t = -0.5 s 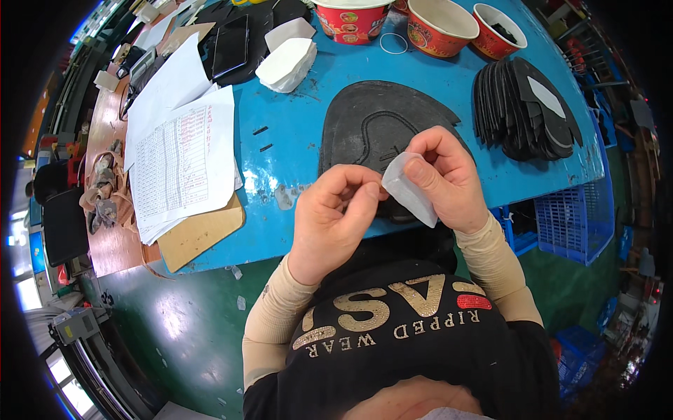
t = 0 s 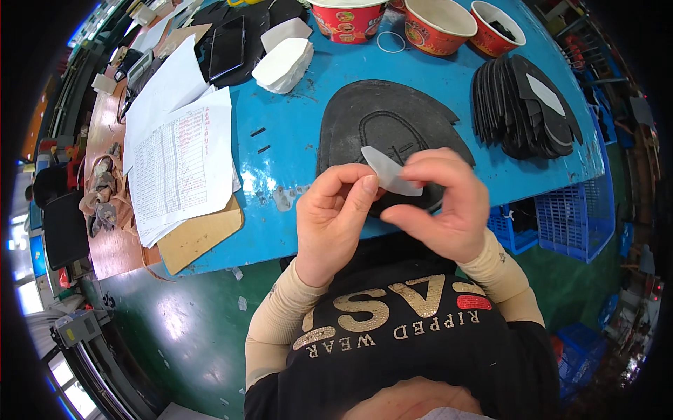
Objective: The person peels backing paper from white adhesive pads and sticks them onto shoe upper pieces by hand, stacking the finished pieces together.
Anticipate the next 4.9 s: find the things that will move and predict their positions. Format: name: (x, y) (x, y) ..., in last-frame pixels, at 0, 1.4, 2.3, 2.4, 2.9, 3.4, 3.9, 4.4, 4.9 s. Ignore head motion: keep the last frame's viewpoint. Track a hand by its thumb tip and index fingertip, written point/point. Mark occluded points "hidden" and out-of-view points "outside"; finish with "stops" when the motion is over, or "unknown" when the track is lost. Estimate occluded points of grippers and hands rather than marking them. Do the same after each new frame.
white adhesive pad: (389, 173) (361, 170) (416, 166) (410, 161) (414, 142) (404, 156) (399, 157) (399, 157) (536, 109)
black shoe upper piece: (389, 131) (389, 131) (389, 131) (389, 131) (389, 131) (389, 131) (389, 131) (408, 142) (558, 96)
stack of black shoe uppers with white pads: (523, 109) (523, 109) (523, 109) (523, 109) (523, 109) (523, 109) (523, 109) (523, 109) (540, 115)
left hand: (371, 183)/(377, 175) (313, 181)/(330, 174) (386, 169)/(374, 171) (384, 161)/(369, 164) (400, 209)/(394, 150) (402, 240)/(403, 174) (391, 231)/(380, 161) (375, 224)/(366, 165) (393, 236)/(369, 157)
right hand: (395, 195)/(414, 167) (500, 144)/(506, 123) (434, 152)/(436, 150) (427, 144)/(430, 141) (438, 177)/(423, 154) (454, 179)/(436, 156) (437, 153)/(452, 128) (435, 151)/(445, 142) (578, 124)/(576, 116)

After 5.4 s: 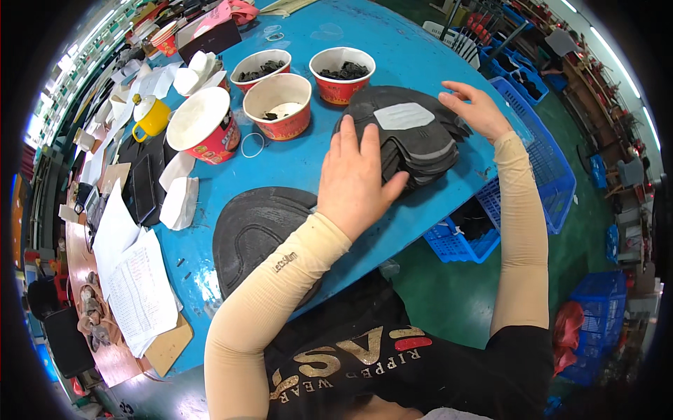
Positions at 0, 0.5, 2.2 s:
white adhesive pad: (404, 115) (396, 130) (375, 138)
black shoe upper piece: (402, 124) (391, 128) (372, 143)
stack of black shoe uppers with white pads: (404, 145) (398, 146) (362, 158)
left hand: (396, 177)/(369, 123) (370, 173)/(359, 147) (177, 191)/(179, 190)
right hand: (442, 94)/(445, 93) (438, 121)/(444, 118) (310, 198)/(302, 192)

